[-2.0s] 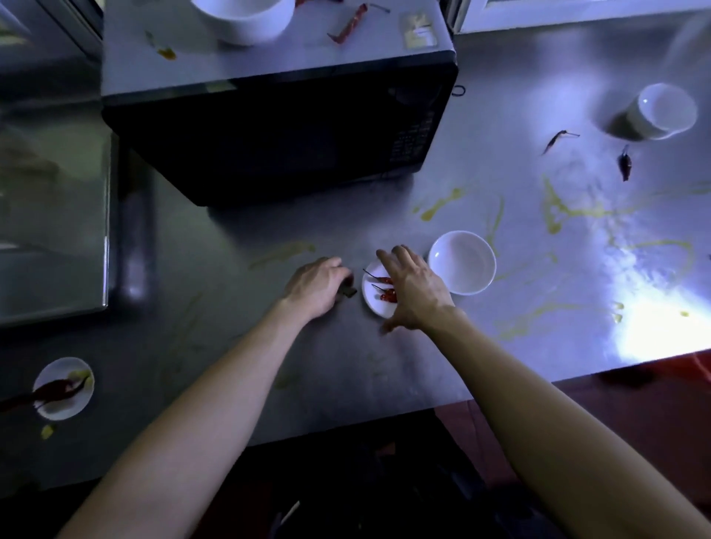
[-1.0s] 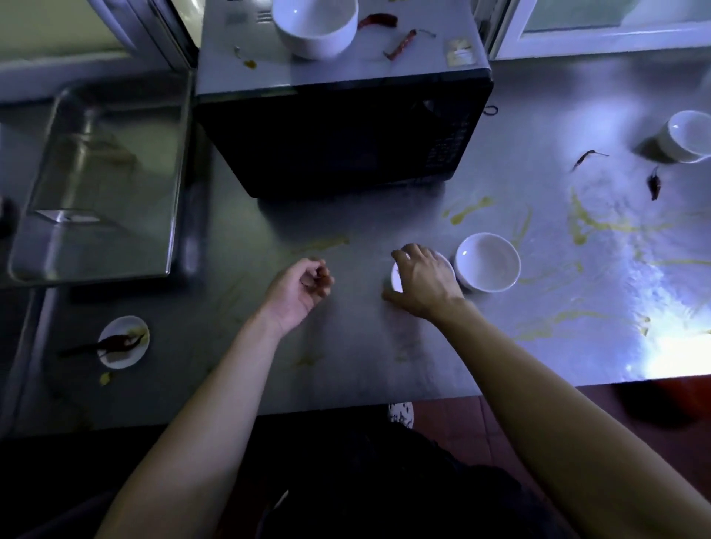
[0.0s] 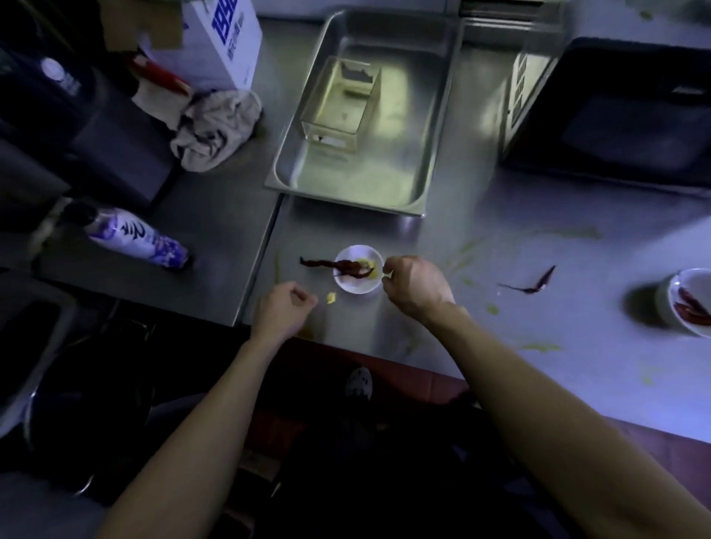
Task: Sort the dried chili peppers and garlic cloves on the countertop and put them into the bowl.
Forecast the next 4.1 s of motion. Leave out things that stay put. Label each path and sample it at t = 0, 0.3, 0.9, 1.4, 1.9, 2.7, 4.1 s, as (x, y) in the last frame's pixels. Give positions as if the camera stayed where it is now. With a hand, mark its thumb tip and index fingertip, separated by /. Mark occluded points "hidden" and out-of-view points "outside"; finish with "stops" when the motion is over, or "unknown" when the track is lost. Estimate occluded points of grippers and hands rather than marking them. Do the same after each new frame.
long wrinkled dried chili: (336, 266) (336, 266) (332, 266) (333, 258) (327, 236) stops
small red dried chili: (358, 271) (358, 271) (350, 271) (348, 266) (351, 244) stops
yellowish garlic pieces: (370, 268) (370, 268) (370, 268) (370, 268) (370, 268) (362, 270) (318, 271)
left hand: (315, 297)/(304, 305) (338, 299)/(324, 292) (323, 292)/(316, 294) (291, 259)/(288, 273) (306, 274)/(318, 272) (358, 272)/(350, 262) (321, 255)/(332, 257)
right hand: (389, 279)/(389, 275) (379, 280)/(377, 274) (359, 271)/(358, 261) (349, 271)/(359, 265) (372, 253)/(368, 240) (371, 265)/(369, 259) (358, 272)/(360, 266)

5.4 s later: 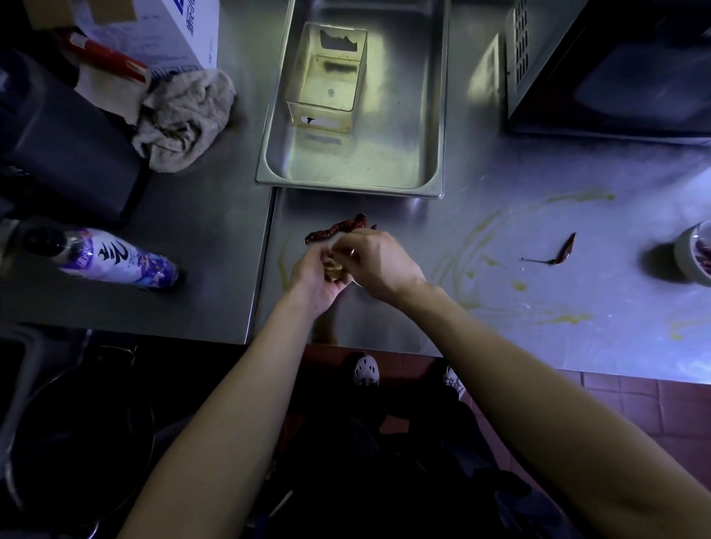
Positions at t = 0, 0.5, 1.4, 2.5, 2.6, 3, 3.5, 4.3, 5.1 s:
yellowish garlic pieces: (333, 268) hidden hidden hidden hidden (350, 252) (404, 231) (673, 128) (571, 225)
left hand: (329, 250)/(342, 249) (352, 244)/(347, 264) (364, 237)/(366, 257) (366, 258)/(359, 253) (367, 259)/(361, 255) (346, 238)/(349, 245) (396, 220)/(406, 219) (583, 127)/(592, 134) (511, 214)/(518, 217)
right hand: (340, 255)/(340, 256) (388, 272)/(387, 266) (394, 263)/(388, 254) (408, 260)/(405, 252) (408, 260)/(406, 251) (413, 241)/(410, 233) (411, 221)/(405, 215) (686, 152)/(682, 164) (588, 262)/(576, 261)

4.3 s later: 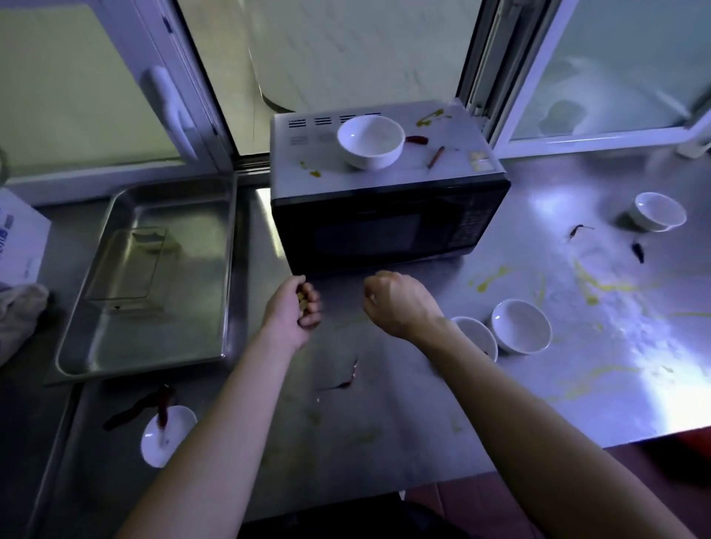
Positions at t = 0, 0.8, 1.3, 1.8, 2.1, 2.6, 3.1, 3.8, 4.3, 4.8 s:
yellowish garlic pieces: (302, 302) (278, 372) (246, 404) (250, 406) (295, 396) hidden hidden hidden hidden hidden
left hand: (307, 283)/(306, 291) (283, 357)/(279, 363) (250, 386)/(248, 395) (253, 386)/(252, 396) (300, 376)/(299, 383) (477, 359)/(480, 373) outside outside outside outside
right hand: (369, 293)/(375, 299) (355, 384)/(352, 383) (319, 397)/(321, 396) (322, 387)/(330, 389) (366, 380)/(369, 381) (550, 412)/(553, 408) outside outside outside outside

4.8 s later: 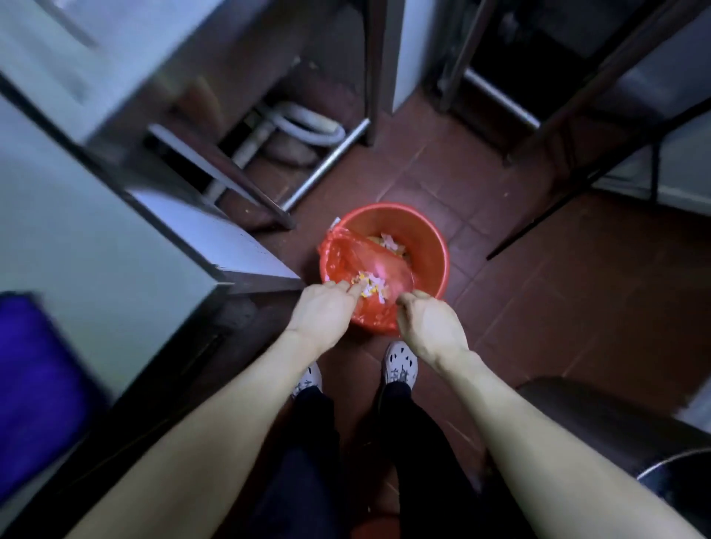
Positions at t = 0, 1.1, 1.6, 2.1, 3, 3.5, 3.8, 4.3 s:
left hand: (344, 296)/(359, 281) outside outside outside outside outside outside outside
right hand: (402, 308)/(403, 310) outside outside outside outside outside outside outside

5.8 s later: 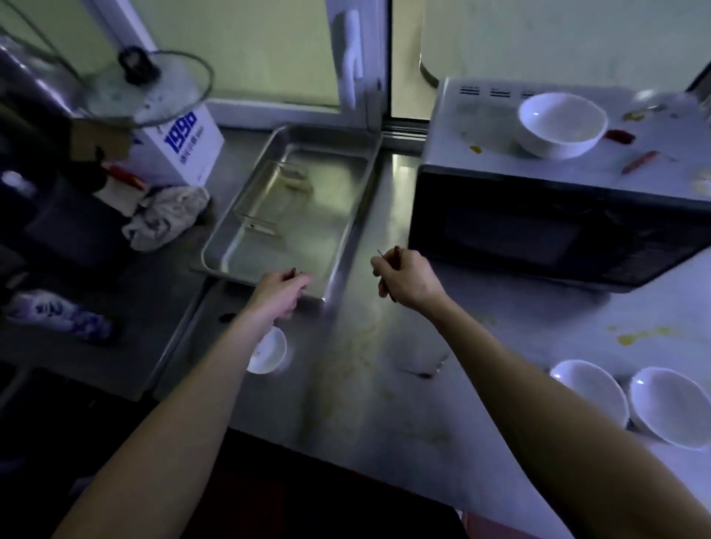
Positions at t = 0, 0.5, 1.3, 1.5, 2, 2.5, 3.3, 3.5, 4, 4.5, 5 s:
long wrinkled dried chili: (230, 317) (230, 317) (230, 317) (230, 317) (230, 317) (258, 311) (355, 319) (361, 311) (455, 226) (643, 92) (648, 126)
small red dried chili: (261, 328) (261, 328) (261, 328) (261, 328) (261, 328) (286, 315) (414, 299) (454, 294) (576, 278) (643, 164) (694, 152)
long-stemmed curved dried chili: (433, 370) (433, 370) (433, 370) (433, 370) (433, 370) (433, 370) (442, 362) (450, 348) (544, 310) (601, 175) (617, 165)
thin bent dried chili: (295, 275) (291, 238) (285, 194) (285, 194) (285, 194) (285, 194) (285, 194) (285, 194) (285, 194) hidden hidden
short red dried chili: (290, 277) (284, 237) (277, 189) (277, 189) (277, 189) (277, 189) (277, 189) (277, 189) (277, 189) hidden hidden
bunch of dried red chilies: (389, 270) (287, 201) (263, 204) stops
slender red dried chili: (640, 162) (640, 162) (640, 162) (640, 162) (640, 162) (640, 162) (640, 162) (640, 162) (640, 162) (640, 162) (710, 152)
thick curved dried chili: (619, 137) (619, 137) (619, 137) (619, 137) (619, 137) (619, 137) (619, 137) (619, 137) (619, 137) (619, 137) (635, 136)
left hand: (313, 279)/(303, 287) (268, 177)/(270, 190) (252, 213)/(250, 213) (245, 230)/(247, 223) (247, 313)/(243, 304) (253, 316)/(248, 308) (369, 325)/(357, 318) (371, 304)/(357, 310) (467, 237)/(458, 246) (634, 98)/(611, 105) (613, 129)/(620, 125)
right hand: (377, 258)/(380, 281) (269, 202)/(269, 211) (272, 219)/(279, 217) (279, 257)/(285, 258) (265, 314)/(278, 326) (286, 315)/(290, 330) (441, 367)/(447, 372) (447, 352)/(453, 363) (565, 280)/(562, 290) (657, 173)/(630, 153) (683, 165)/(708, 173)

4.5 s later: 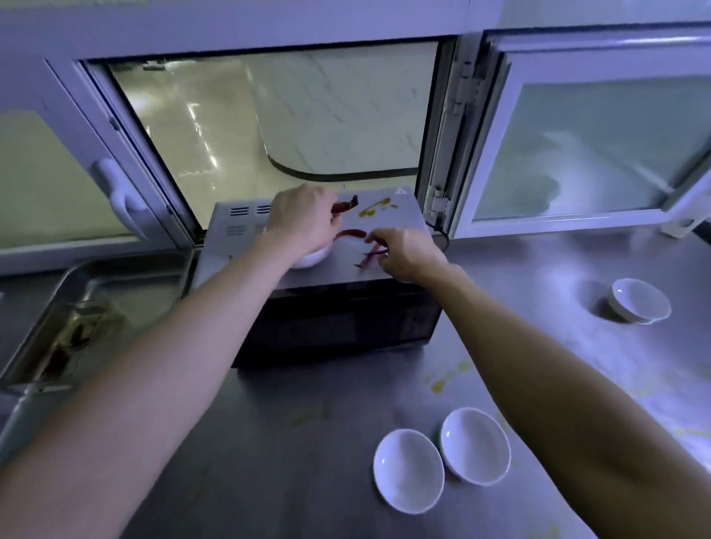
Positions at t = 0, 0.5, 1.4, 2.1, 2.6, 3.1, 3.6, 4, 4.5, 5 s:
long wrinkled dried chili: (342, 207) (374, 220) (43, 366) stops
small red dried chili: (375, 252) (397, 241) (101, 323) (44, 360) hidden hidden hidden hidden hidden hidden
long-stemmed curved dried chili: (371, 255) (382, 243) (178, 504) (178, 504) (178, 504) (152, 518) (133, 527) (57, 455) (31, 348) (16, 377)
slender red dried chili: (369, 256) (406, 240) (103, 327) (48, 361) (55, 348) stops
thick curved dried chili: (351, 233) (367, 231) (43, 348) (46, 357) stops
left hand: (339, 212)/(328, 218) (353, 226)/(355, 223) (64, 341)/(60, 346) (12, 357)/(17, 347) (18, 478)/(24, 462) outside outside outside (3, 502)/(5, 456) outside
right hand: (388, 257)/(369, 243) (398, 250)/(416, 252) (86, 326)/(96, 348) (41, 344)/(59, 345) (108, 455)/(113, 456) (140, 518)/(151, 510) (127, 531)/(133, 527) (56, 451)/(67, 453) (49, 351)/(49, 346) (62, 503)/(65, 507)

